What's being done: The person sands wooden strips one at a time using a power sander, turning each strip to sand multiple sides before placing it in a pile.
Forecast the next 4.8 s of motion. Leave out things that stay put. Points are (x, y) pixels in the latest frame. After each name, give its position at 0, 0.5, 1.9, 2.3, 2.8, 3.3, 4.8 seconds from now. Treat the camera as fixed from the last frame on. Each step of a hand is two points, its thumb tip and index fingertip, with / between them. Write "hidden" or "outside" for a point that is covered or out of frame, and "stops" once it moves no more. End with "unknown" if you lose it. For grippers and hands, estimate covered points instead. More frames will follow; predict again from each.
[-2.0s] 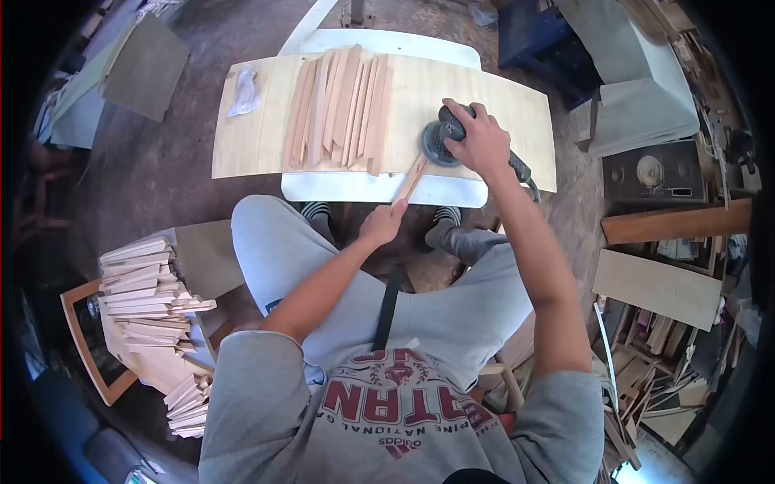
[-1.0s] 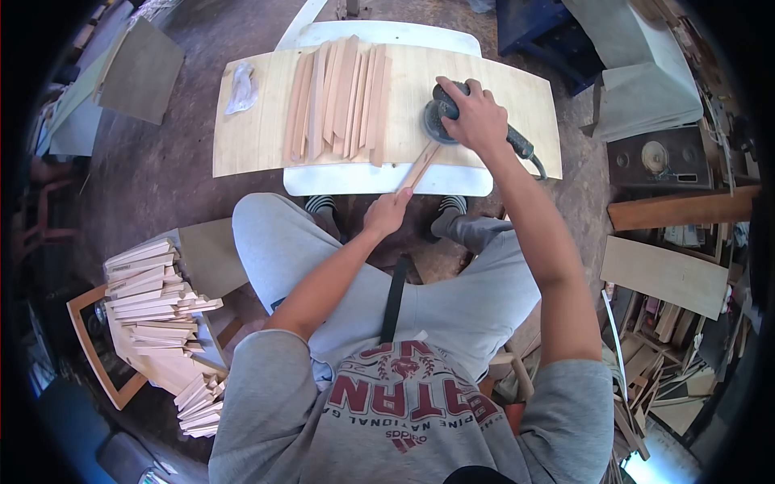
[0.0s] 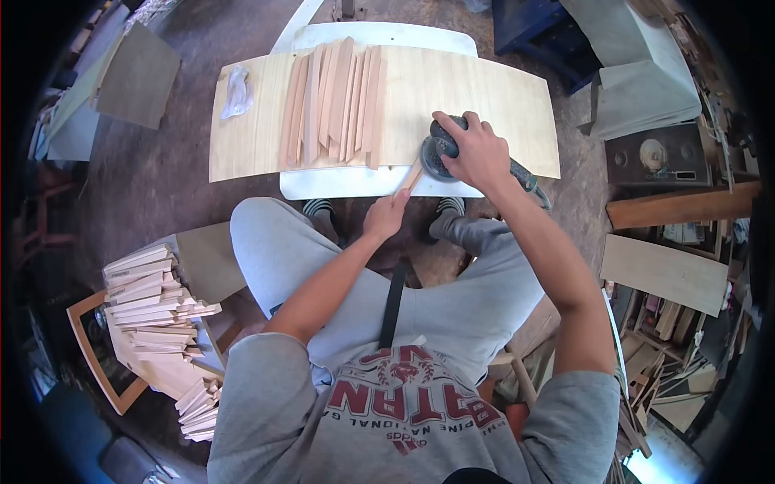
dark green power sander: (448, 151) (450, 143) (443, 124) (456, 151) (449, 156) (455, 135) (450, 113)
right hand: (448, 158)/(437, 115) (448, 151)/(436, 109) (439, 132)/(431, 94) (455, 162)/(442, 120) (450, 166)/(436, 124) (455, 138)/(444, 98) (451, 120)/(441, 81)

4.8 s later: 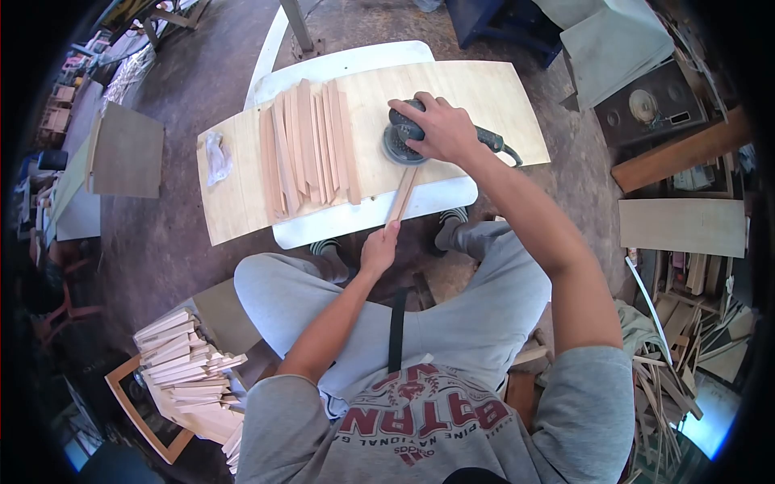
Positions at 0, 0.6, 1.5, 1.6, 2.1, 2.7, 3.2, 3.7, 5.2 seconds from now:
dark green power sander: (409, 133) (389, 133) (408, 153) (408, 150) (403, 133) (404, 125) (402, 141) (398, 174) (470, 144)
light wooden strip: (406, 184) (410, 184) (391, 179) (391, 179) (393, 181) (396, 178) (394, 183) (389, 208) (402, 207)
right hand: (414, 139)/(391, 104) (395, 146)/(369, 111) (418, 159)/(398, 118) (417, 155)/(398, 114) (409, 135)/(392, 97) (407, 127)/(391, 89) (409, 148)/(386, 111) (406, 191)/(374, 156) (473, 146)/(468, 106)

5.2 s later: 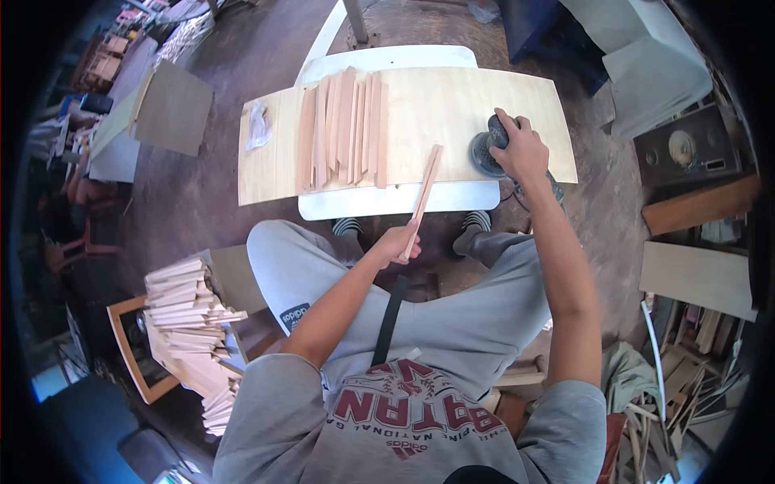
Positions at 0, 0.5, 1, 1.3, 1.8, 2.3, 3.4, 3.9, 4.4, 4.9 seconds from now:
dark green power sander: (495, 148) (434, 175) (443, 124) (427, 159) (428, 121) (420, 169) (453, 140) (456, 139) (460, 135) (460, 142)
light wooden strip: (423, 200) (419, 201) (419, 175) (414, 179) (420, 178) (417, 205) (181, 345) hidden hidden hidden
left hand: (415, 222)/(418, 240) (417, 212)/(419, 230) (419, 212)/(419, 229) (416, 210)/(416, 227) (418, 213)/(419, 230) (419, 210)/(419, 229) (198, 336)/(197, 349) (368, 147)/(349, 117) (368, 143)/(359, 112) (349, 182)/(334, 177)
right hand: (499, 150)/(498, 110) (443, 189)/(429, 145) (449, 127)/(444, 87) (435, 171)/(422, 130) (430, 121)/(418, 84) (427, 184)/(409, 144) (455, 133)/(454, 93) (457, 139)/(460, 99) (464, 139)/(464, 98) (462, 146)/(462, 104)

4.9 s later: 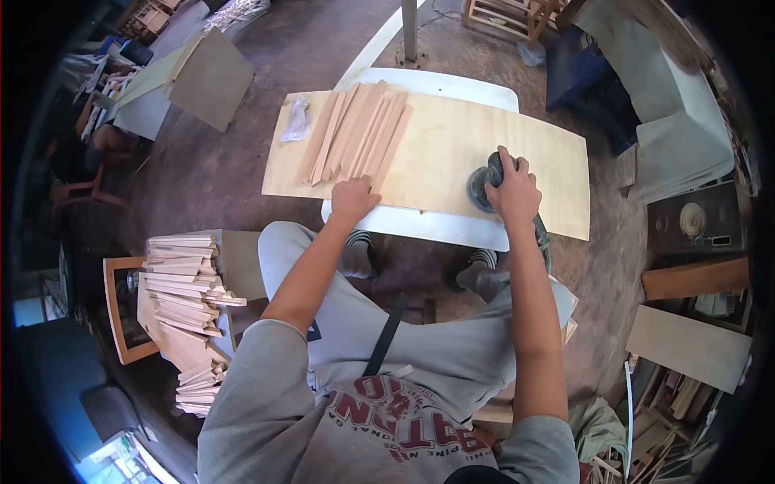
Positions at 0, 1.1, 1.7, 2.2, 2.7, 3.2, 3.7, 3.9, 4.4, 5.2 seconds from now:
dark green power sander: (492, 184) (444, 194) (437, 169) (439, 164) (423, 169) (428, 157) (432, 166) (445, 156) (456, 150) (515, 189)
light wooden strip: hidden (420, 198) (416, 206) (417, 205) (415, 210) (418, 205) (416, 208) (418, 203) (420, 200) (433, 178)
left hand: (377, 197)/(363, 189) (409, 238)/(409, 249) (408, 240)/(407, 248) (409, 239)/(407, 247) (406, 240)/(403, 248) (407, 241)/(404, 250) (406, 240)/(401, 249) (406, 239)/(401, 251) (405, 238)/(401, 252) (433, 166)/(433, 160)
right hand: (493, 188)/(502, 148) (452, 202)/(452, 158) (442, 174)/(432, 132) (442, 168)/(432, 128) (425, 177)/(412, 138) (428, 161)/(418, 123) (432, 170)/(421, 133) (444, 160)/(435, 122) (456, 148)/(450, 113) (515, 193)/(525, 156)

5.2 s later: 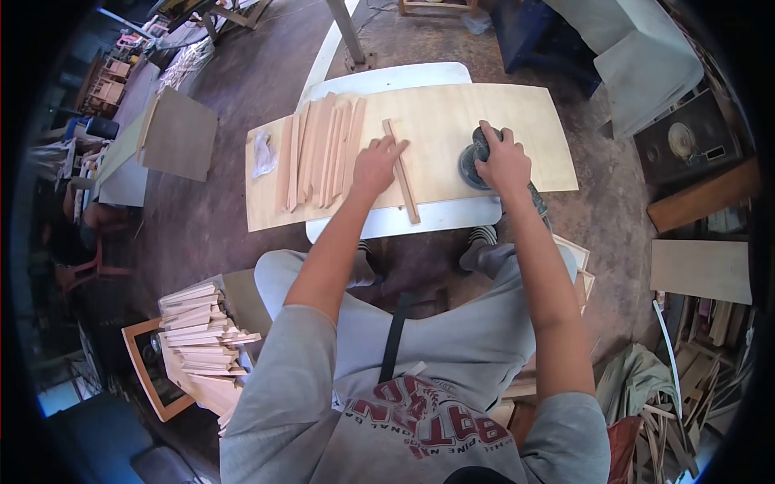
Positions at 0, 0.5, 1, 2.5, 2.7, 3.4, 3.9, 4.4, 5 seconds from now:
dark green power sander: (482, 160) (482, 156) (405, 197) (384, 161) (389, 157) (390, 149) (383, 160) (396, 168) (380, 170)
light wooden strip: (401, 172) (394, 155) (391, 211) (390, 206) (391, 205) (389, 205) (385, 210) stops
left hand: (397, 161)/(397, 155) (377, 182)/(377, 174) (389, 233)/(395, 254) (392, 229)/(396, 251) (396, 231)/(397, 250) (404, 238)/(396, 248) (400, 241)/(393, 251) stops
right hand: (483, 163)/(483, 123) (483, 158)/(483, 119) (414, 206)/(392, 165) (392, 168)/(372, 129) (395, 163)/(378, 121) (396, 151)/(381, 111) (390, 162)/(376, 123) (405, 176)/(385, 134) (389, 178)/(368, 139)

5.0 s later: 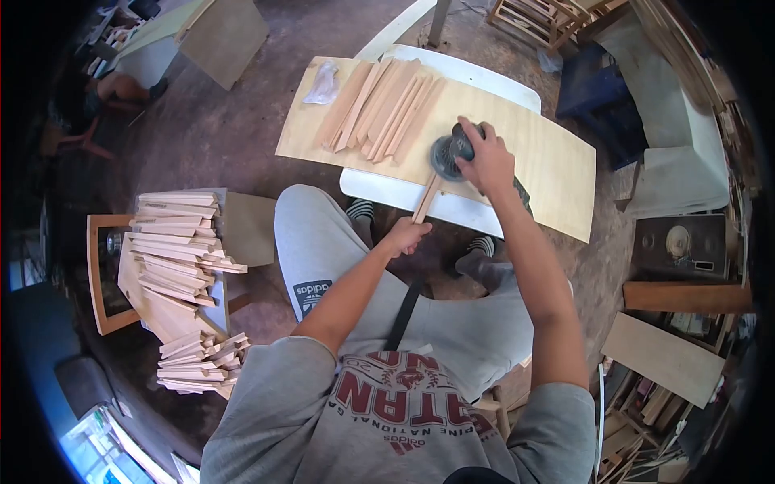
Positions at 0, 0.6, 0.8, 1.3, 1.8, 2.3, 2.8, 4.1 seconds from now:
dark green power sander: (458, 152) (476, 161) (497, 169) (503, 175) (506, 177) (513, 176) (501, 178) (458, 138)
light wooden strip: (430, 192) (421, 188) (315, 143) (161, 272) hidden hidden hidden hidden
light wooden strip: (419, 120) (419, 120) (419, 120) (419, 120) (419, 120) (433, 144) (440, 182) (438, 187)
left hand: (431, 225)/(421, 232) (425, 218)/(415, 227) (336, 183)/(338, 187) (181, 268)/(169, 275) (399, 152)/(389, 138) (408, 187)/(405, 175) (430, 220)/(430, 233) (426, 214)/(422, 228)
right hand: (461, 163)/(462, 121) (478, 160)/(489, 128) (501, 165)/(512, 128) (509, 170)/(522, 135) (512, 176)/(526, 142) (517, 175)/(531, 143) (502, 183)/(513, 142) (462, 143)/(456, 103)

